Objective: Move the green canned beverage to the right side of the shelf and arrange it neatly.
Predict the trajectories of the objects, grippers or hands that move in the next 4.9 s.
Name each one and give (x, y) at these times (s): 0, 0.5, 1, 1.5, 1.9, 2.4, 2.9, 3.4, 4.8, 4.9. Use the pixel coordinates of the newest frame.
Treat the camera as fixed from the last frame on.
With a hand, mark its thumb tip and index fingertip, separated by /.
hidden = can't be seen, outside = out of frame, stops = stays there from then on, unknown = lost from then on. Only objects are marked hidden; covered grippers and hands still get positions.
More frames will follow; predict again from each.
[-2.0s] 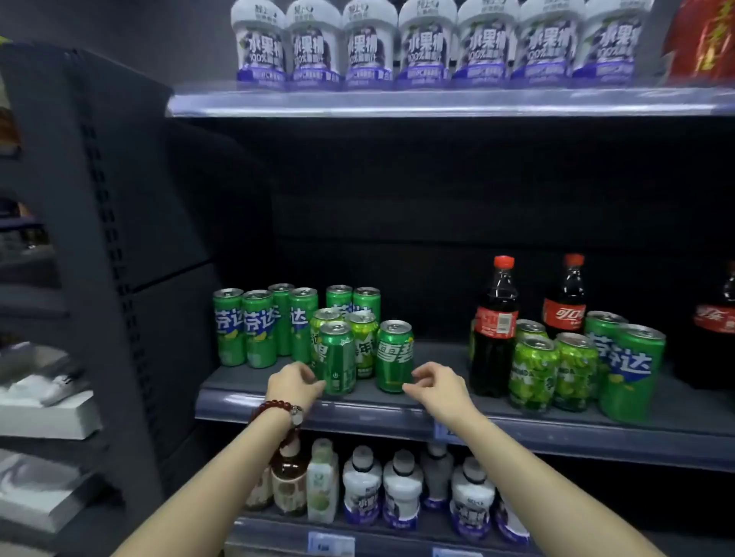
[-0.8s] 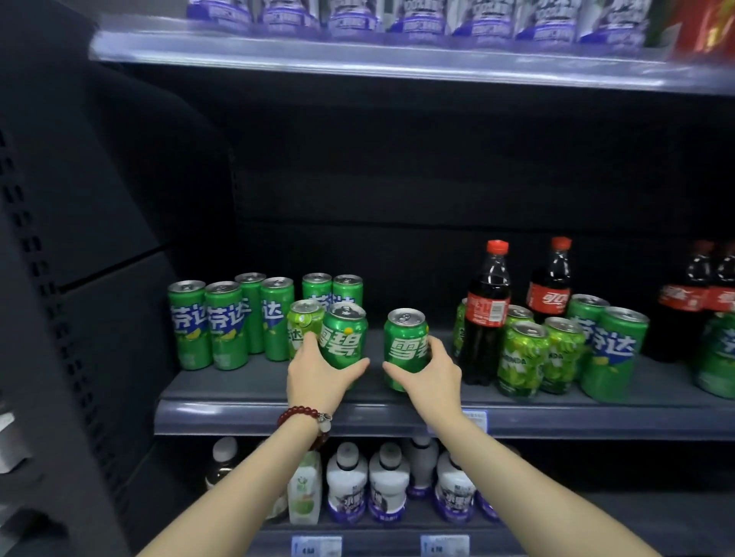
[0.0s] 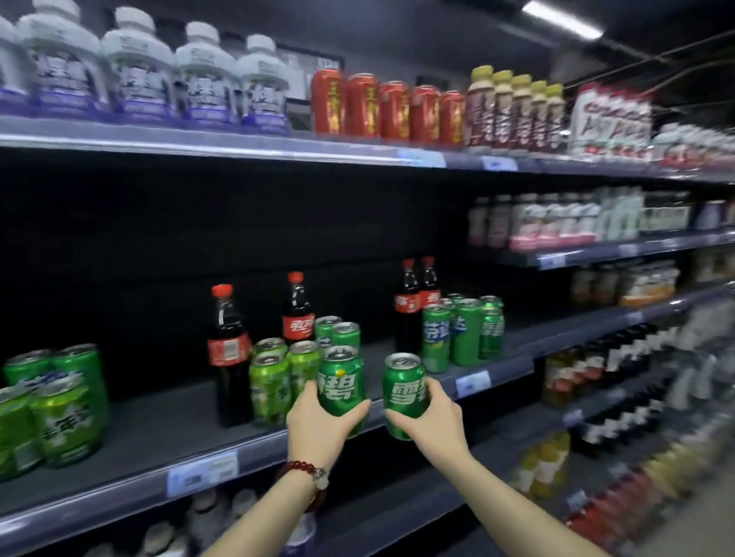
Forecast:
green Sprite can: (341, 388) (460, 375) (500, 354) (501, 333) (490, 329) stops
green Sprite can: (404, 393) (513, 381) (542, 352) (531, 322) (517, 322) (518, 325) (512, 325) stops
left hand: (370, 402)/(339, 386) (483, 389)/(453, 378) (522, 362)/(489, 353) (524, 339)/(493, 335) (511, 335)/(475, 332) (500, 343)/(477, 337) (501, 343)/(480, 345) (492, 339)/(478, 342) (452, 349)/(427, 337) (450, 350)/(426, 337)
right hand: (385, 415)/(406, 383) (495, 397)/(515, 376) (526, 365)/(545, 349) (518, 334)/(527, 318) (507, 333)/(513, 319) (509, 337)/(513, 322) (503, 339)/(506, 323) (503, 336)/(509, 324) (450, 342)/(468, 334) (448, 341)/(467, 334)

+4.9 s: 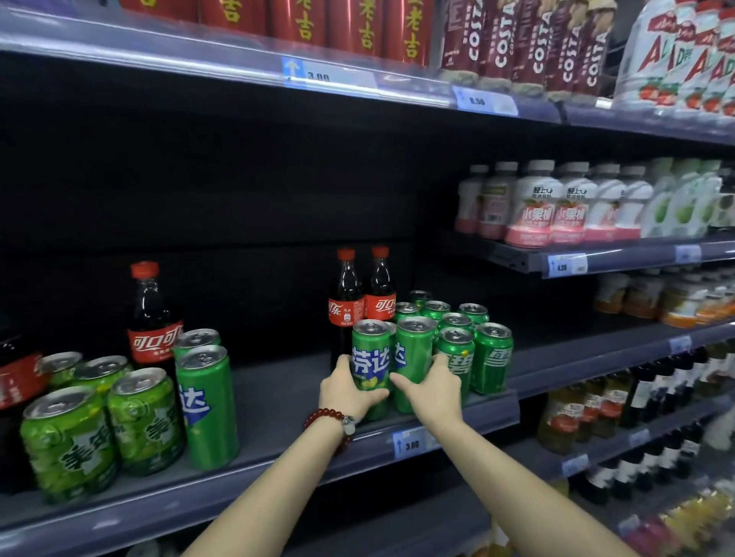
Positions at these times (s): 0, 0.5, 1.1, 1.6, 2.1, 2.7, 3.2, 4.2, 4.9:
tall green Fanta can: (371, 363) (341, 368) (162, 470) outside outside outside outside outside outside
tall green Fanta can: (413, 359) (406, 361) (247, 444) outside outside outside outside stops
left hand: (390, 391)/(363, 364) (366, 389)/(333, 363) (206, 494)/(154, 462) outside outside outside outside outside outside
right hand: (392, 375)/(425, 364) (387, 379)/(402, 358) (223, 479)/(242, 436) outside outside outside outside outside outside

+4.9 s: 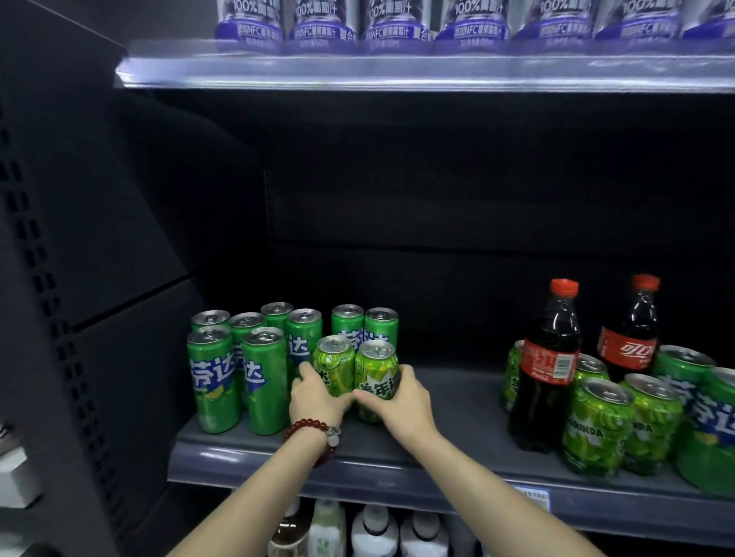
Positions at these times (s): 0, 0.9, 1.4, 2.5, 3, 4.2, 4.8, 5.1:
lime-green Mirinda can: (334, 369) (396, 388) (522, 441) (583, 416) (574, 420) stops
lime-green Mirinda can: (377, 376) (451, 400) (615, 464) (640, 424) (638, 426) stops
tall green Fanta can: (712, 431) (712, 431) (712, 431) (712, 431) (712, 431) (712, 431) (712, 431) (726, 425)
left hand: (355, 393)/(314, 376) (421, 415)/(384, 384) (556, 484)/(512, 440) (624, 446)/(563, 419) (614, 453)/(554, 423) (734, 490)/(721, 483) outside/(697, 424) outside/(711, 424)
right hand: (354, 391)/(384, 376) (426, 413)/(453, 391) (580, 466)/(617, 454) (618, 435)/(641, 418) (629, 448)/(647, 426) outside outside outside

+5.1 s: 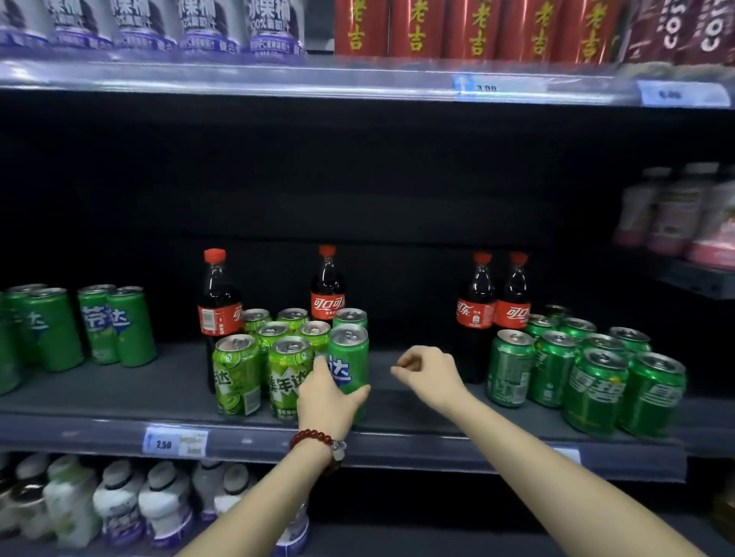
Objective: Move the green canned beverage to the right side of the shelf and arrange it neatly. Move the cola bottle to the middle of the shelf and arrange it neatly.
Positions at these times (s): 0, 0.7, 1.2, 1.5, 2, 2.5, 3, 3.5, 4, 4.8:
tall green Fanta can: (348, 368) (285, 386) (257, 385) (201, 390) (58, 380) (20, 355) (17, 352) (8, 341) (9, 353) (9, 353)
tall green Fanta can: (349, 320) (351, 352) (344, 365) (292, 396) (132, 377) (75, 357) (49, 352) (57, 352) stops
left hand: (370, 384)/(336, 367) (309, 397)/(278, 380) (283, 391)/(250, 376) (231, 392)/(192, 385) (81, 383)/(46, 371) (34, 360)/outside (35, 353)/outside (22, 349)/outside (131, 322)/(128, 323) (207, 277)/(198, 276)
right hand: (392, 367)/(397, 369) (329, 355)/(356, 343) (320, 365)/(346, 342) (263, 400)/(294, 369) (92, 381)/(148, 351) (41, 362)/(91, 337) (18, 359)/(65, 332) (49, 367)/(89, 351) (129, 344)/(140, 347) (315, 301)/(318, 304)

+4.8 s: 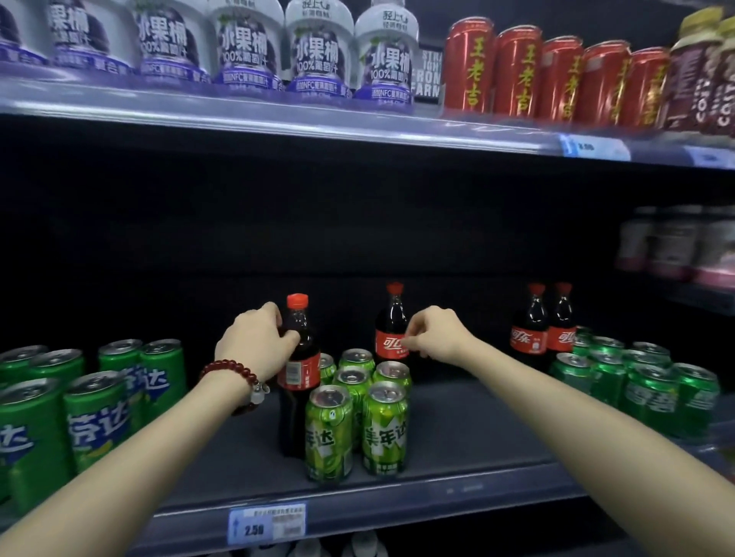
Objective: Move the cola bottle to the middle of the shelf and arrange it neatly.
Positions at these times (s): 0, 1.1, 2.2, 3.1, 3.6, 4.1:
red-capped cola bottle: (299, 374) (342, 326) (454, 378) (453, 363) (448, 361) (448, 361)
red-capped cola bottle: (392, 346) (457, 358) (515, 380) (499, 362) (512, 363) (512, 363)
left hand: (292, 326)/(279, 324) (376, 312)/(354, 264) (486, 353)/(449, 321) (479, 347)/(453, 315) (531, 350)/(524, 341) (551, 350)/(542, 351)
right hand: (403, 342)/(408, 345) (438, 331)/(460, 316) (492, 355)/(496, 338) (479, 342)/(489, 320) (523, 383)/(519, 361) (592, 347)/(594, 351)

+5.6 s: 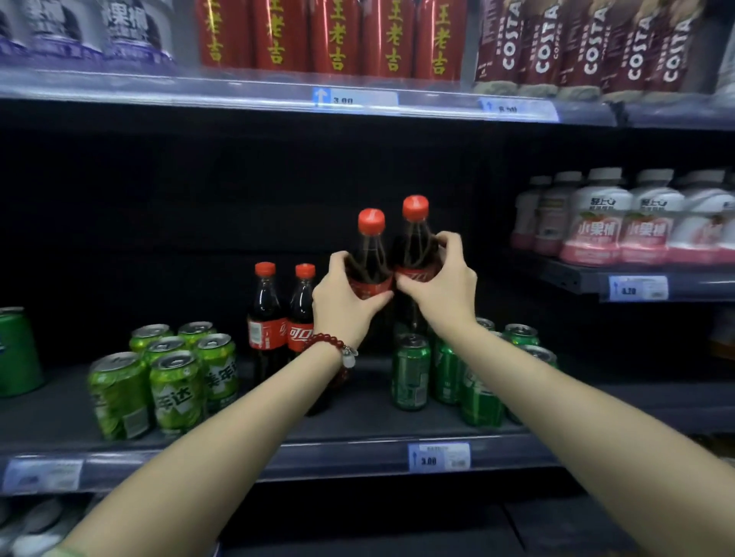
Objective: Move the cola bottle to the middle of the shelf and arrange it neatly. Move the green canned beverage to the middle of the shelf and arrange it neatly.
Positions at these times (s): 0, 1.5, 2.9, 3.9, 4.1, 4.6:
lime-green Mirinda can: (119, 395) (119, 395) (119, 395) (118, 395) (118, 394) (105, 393)
red-capped cola bottle: (370, 289) (256, 343) (264, 344) stops
red-capped cola bottle: (416, 277) (298, 342) (304, 344) stops
left hand: (393, 290)/(358, 262) (275, 342)/(248, 318) (152, 442)/(158, 430) (115, 423)/(122, 388) (119, 422)/(120, 385) (103, 424)/(121, 381)
right hand: (395, 275)/(428, 244) (279, 342)/(309, 319) (195, 425)/(208, 432) (141, 415)/(199, 379) (138, 415)/(195, 379) (129, 417)/(184, 382)

